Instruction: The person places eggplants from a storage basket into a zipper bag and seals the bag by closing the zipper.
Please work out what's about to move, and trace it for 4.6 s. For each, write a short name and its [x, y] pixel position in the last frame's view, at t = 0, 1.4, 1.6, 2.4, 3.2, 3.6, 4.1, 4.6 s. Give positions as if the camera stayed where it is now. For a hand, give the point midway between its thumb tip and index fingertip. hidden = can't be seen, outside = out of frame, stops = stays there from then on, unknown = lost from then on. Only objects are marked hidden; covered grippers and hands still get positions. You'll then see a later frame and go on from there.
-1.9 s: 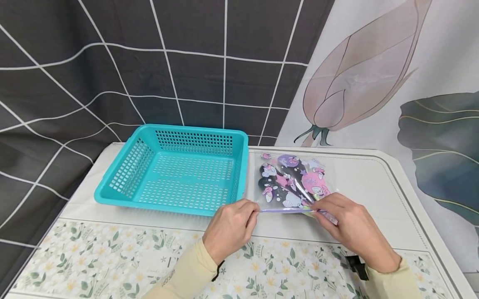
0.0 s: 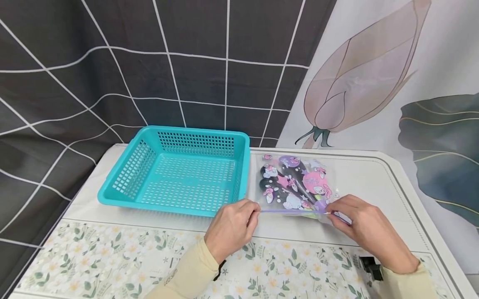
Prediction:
right hand: [331, 215] [341, 216] [343, 216] [350, 218] [356, 219] [360, 221] [365, 222] [370, 222]

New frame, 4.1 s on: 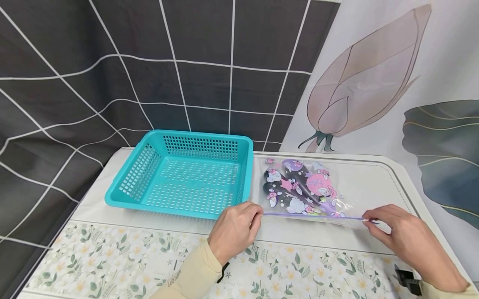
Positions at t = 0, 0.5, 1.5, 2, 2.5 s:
clear cartoon-print zipper bag with eggplants: [301, 189] [302, 189] [303, 195] [302, 199] [299, 199]
left hand: [264, 215] [264, 216] [263, 227] [262, 232] [262, 236]
right hand: [370, 225] [374, 225] [364, 238] [331, 240] [312, 233]

